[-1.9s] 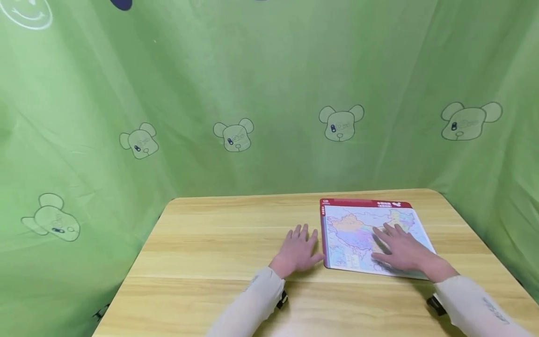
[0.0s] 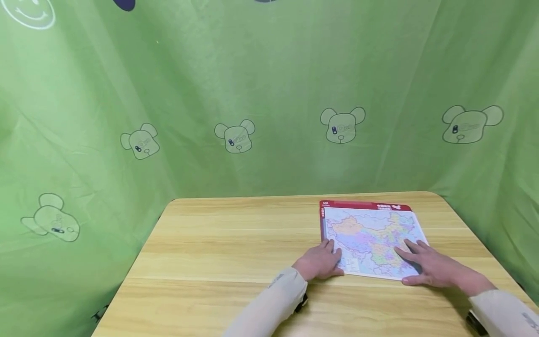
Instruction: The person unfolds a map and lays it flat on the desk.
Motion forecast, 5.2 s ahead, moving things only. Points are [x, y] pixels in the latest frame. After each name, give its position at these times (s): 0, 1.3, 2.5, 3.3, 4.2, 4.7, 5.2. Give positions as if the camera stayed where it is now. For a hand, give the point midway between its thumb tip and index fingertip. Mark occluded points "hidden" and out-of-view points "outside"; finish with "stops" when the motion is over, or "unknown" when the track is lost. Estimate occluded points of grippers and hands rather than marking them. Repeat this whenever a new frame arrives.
red-edged folding map of China: [375, 239] [358, 240] [342, 239] [332, 238] [322, 239] [317, 239] [309, 240]
right hand: [407, 262] [393, 264] [376, 263] [365, 261] [355, 262] [351, 261] unknown

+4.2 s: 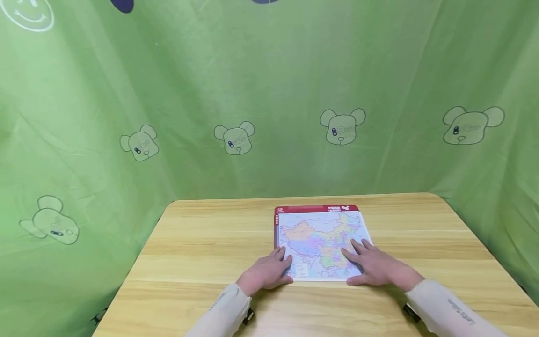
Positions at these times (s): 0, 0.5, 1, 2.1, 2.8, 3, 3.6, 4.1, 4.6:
red-edged folding map of China: [322, 241] [317, 241] [309, 242] [299, 243] [293, 244] stops

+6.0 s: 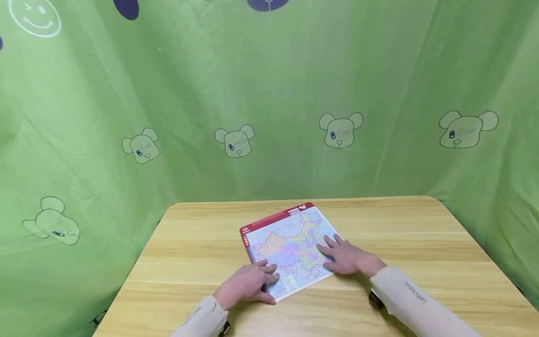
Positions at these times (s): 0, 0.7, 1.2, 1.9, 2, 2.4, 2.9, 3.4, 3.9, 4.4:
left hand: [291, 287] [298, 292] [303, 294] [311, 295] [312, 295] [313, 293] [293, 270] unknown

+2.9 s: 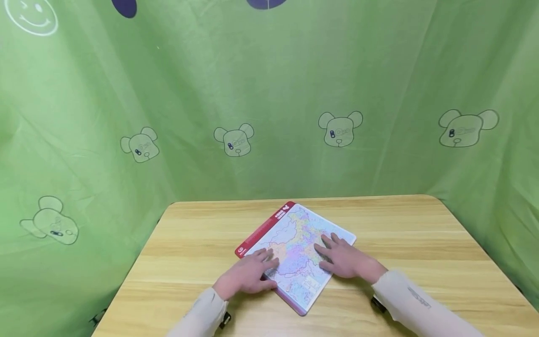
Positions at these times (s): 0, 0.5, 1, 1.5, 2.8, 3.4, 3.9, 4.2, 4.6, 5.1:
right hand: [330, 252] [329, 263] [330, 264] unknown

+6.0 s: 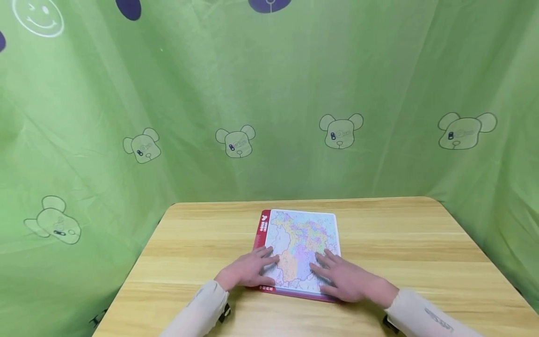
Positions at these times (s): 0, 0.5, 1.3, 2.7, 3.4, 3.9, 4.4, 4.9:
red-edged folding map of China: [297, 252] [297, 252] [296, 251] [293, 249] [288, 248] [281, 248] [273, 247] [269, 247]
left hand: [291, 267] [291, 272] [292, 274] [293, 276] [285, 275] [276, 276] [268, 274] unknown
right hand: [327, 274] [328, 284] [327, 282] [323, 279] [310, 278] unknown

